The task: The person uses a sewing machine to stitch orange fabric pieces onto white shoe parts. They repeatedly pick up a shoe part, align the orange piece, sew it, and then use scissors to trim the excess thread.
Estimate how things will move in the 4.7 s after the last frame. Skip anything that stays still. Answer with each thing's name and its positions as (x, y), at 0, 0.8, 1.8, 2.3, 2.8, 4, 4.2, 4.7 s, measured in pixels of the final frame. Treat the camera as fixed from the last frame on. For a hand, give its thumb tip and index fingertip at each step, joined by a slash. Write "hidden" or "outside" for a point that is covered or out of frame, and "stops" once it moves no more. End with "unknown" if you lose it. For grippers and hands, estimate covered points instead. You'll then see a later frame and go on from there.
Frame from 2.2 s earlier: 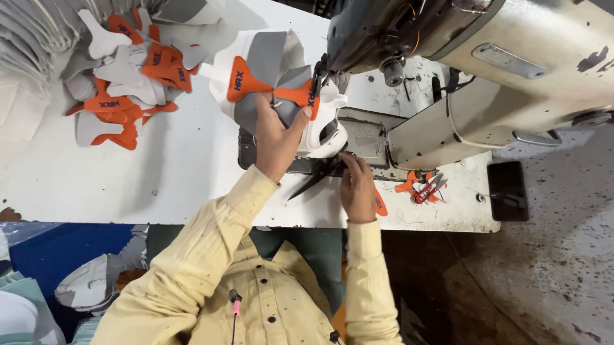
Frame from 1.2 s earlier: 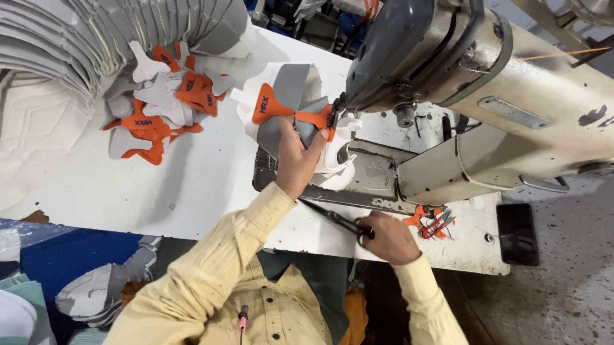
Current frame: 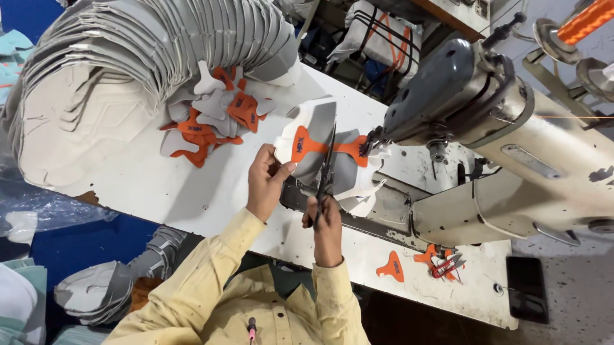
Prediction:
black scissors: (325, 177) (316, 198) stops
white and grey shoe upper with orange patch: (305, 140) (341, 36) hidden hidden hidden hidden hidden hidden
white and grey shoe upper with orange patch: (355, 171) (364, 153) (362, 144) (362, 146) (360, 147) (366, 143) (368, 141) (378, 134)
left hand: (294, 164)/(286, 159) (323, 135)/(323, 123) (359, 135)/(357, 126) (337, 137)/(340, 133) (330, 122)/(337, 115) (354, 181)/(363, 156) (353, 174)/(362, 148) (343, 148)/(353, 139)
right hand: (315, 198)/(312, 207) (334, 222)/(334, 211) (376, 183)/(375, 155) (377, 177)/(377, 152) (375, 174)/(377, 154) (389, 148)/(382, 142) (391, 149)/(383, 138) (415, 179)/(414, 166)

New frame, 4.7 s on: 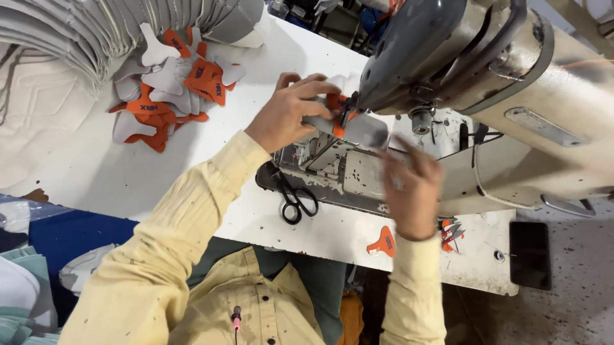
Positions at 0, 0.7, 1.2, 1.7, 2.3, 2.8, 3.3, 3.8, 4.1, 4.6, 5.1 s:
white and grey shoe upper: hidden hidden (17, 141) (133, 160) (263, 181) (270, 176) (274, 176) stops
left hand: (318, 132)/(328, 121) (225, 139)/(217, 112) outside unknown
right hand: (402, 163)/(399, 149) (422, 226)/(431, 209) (297, 213)/(298, 196) (274, 228)/(264, 222) (311, 228)/(316, 211) (320, 219)/(313, 202) (323, 211)/(312, 208) (311, 215)/(308, 201) (319, 213)/(308, 202) (304, 215)/(306, 202) (310, 209)/(312, 209)

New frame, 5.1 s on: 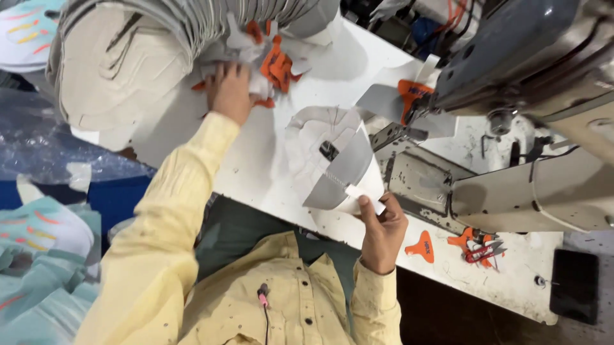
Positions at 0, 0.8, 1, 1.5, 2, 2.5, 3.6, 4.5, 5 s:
white and grey shoe upper: (336, 161) (335, 163) (333, 157) (340, 159) (346, 148) (346, 146) (334, 145) (392, 226) (395, 151)
orange HRX fabric patch: hidden hidden (247, 104) (247, 124) (355, 184) (359, 179) (339, 179) (389, 220) (397, 145)
left hand: (260, 99)/(248, 70) (229, 126)/(222, 110) (255, 112)/(241, 92) (248, 127)/(245, 121) (351, 179)/(354, 168) (356, 177)/(355, 168) (341, 183)/(334, 169) (385, 226)/(389, 194) (392, 148)/(397, 112)
right hand: (365, 197)/(364, 198) (366, 194)/(366, 191) (367, 192)/(367, 189) (374, 189)/(372, 185) (374, 188)/(372, 182) (373, 189)/(372, 180) (350, 195)/(360, 179) (423, 253)/(400, 212) (433, 179)/(410, 138)

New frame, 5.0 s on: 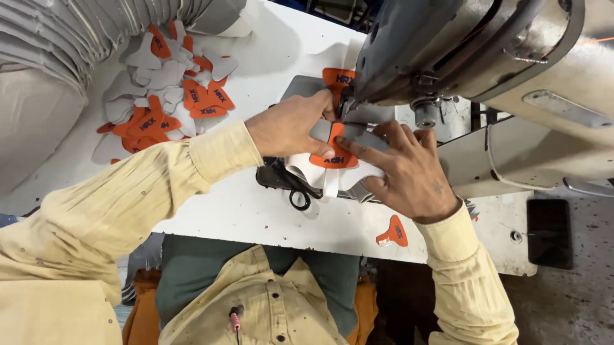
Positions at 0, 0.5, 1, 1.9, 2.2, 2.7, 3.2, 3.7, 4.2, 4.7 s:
black scissors: (290, 182) (290, 182) (290, 182) (290, 182) (290, 182) (290, 182) (290, 182) (290, 182) (290, 182) (265, 223)
white and grey shoe upper with orange patch: (324, 86) (324, 86) (324, 86) (324, 86) (324, 86) (324, 86) (324, 86) (324, 86) (324, 86) (278, 118)
white and grey shoe upper: (334, 158) (339, 149) (345, 141) (342, 128) (333, 130) (325, 132) (322, 133) (330, 154) (335, 140) (331, 152)
orange HRX fabric patch: (335, 151) (338, 142) (341, 134) (336, 113) (330, 109) (328, 103) (327, 100) (322, 130) (327, 121) (330, 131)
left hand: (331, 155)/(329, 113) (336, 139)/(331, 98) (334, 133)/(329, 94) (335, 110)/(382, 87) (329, 100)/(369, 77) (321, 106)/(328, 77) (322, 105)/(323, 74) (323, 141)/(308, 119) (330, 133)/(311, 119) (264, 137)/(234, 123)
right hand: (377, 181)/(344, 143) (384, 167)/(350, 132) (380, 167)/(365, 143) (337, 167)/(344, 131) (346, 163)/(345, 129) (372, 152)/(356, 125) (376, 151)/(357, 120) (376, 116)/(373, 104) (380, 108)/(379, 104) (283, 219)/(291, 195)

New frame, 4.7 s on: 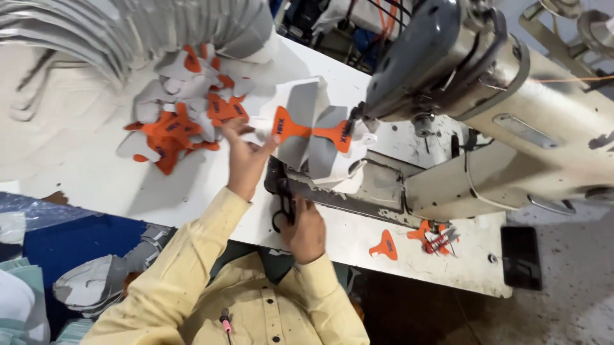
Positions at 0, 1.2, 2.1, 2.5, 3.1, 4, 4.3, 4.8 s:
black scissors: (284, 201) (311, 201) stops
white and grey shoe upper with orange patch: (293, 120) (324, 19) hidden hidden hidden hidden hidden hidden
white and grey shoe upper: (336, 153) (340, 153) (339, 142) (336, 140) (338, 138) (338, 142) (341, 134) (350, 124)
orange HRX fabric patch: (336, 135) (334, 133) (336, 118) (334, 111) (335, 106) (339, 137) (340, 131) (340, 117)
left hand: (277, 136)/(251, 122) (312, 132)/(314, 133) (338, 127)/(338, 117) (325, 122)/(324, 123) (315, 115)/(315, 97) (336, 173)/(344, 144) (336, 164)/(346, 135) (323, 139)/(336, 127)
right hand: (286, 215)/(295, 193) (326, 207)/(332, 192) (347, 174)/(349, 149) (353, 163)/(354, 138) (357, 167)/(355, 139) (376, 142)/(362, 133) (374, 134)/(363, 126) (393, 161)/(388, 143)

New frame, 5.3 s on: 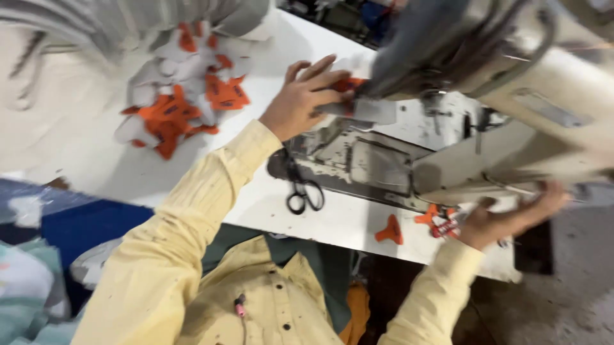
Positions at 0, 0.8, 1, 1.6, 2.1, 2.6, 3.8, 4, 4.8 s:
black scissors: (297, 184) (276, 180) (299, 180) hidden hidden hidden hidden hidden hidden
white and grey shoe upper: hidden outside (60, 127) (302, 161) (307, 158) (304, 157) (301, 161) (302, 159) (303, 149)
orange HRX fabric patch: hidden hidden hidden hidden hidden hidden hidden (247, 84) (317, 181)
left hand: (327, 115)/(345, 100) outside outside (334, 194)/(325, 162) (329, 195)/(311, 154) (321, 189)/(309, 191) (255, 84)/(245, 68) (244, 88)/(236, 73) (314, 180)/(312, 171)
right hand: (499, 194)/(543, 185) (308, 198)/(306, 186) (302, 220)/(293, 217) (338, 212)/(351, 187) (346, 196)/(341, 185) (341, 199)/(337, 185) (336, 190)/(336, 184) (337, 189)/(337, 182) (336, 185)/(335, 176)

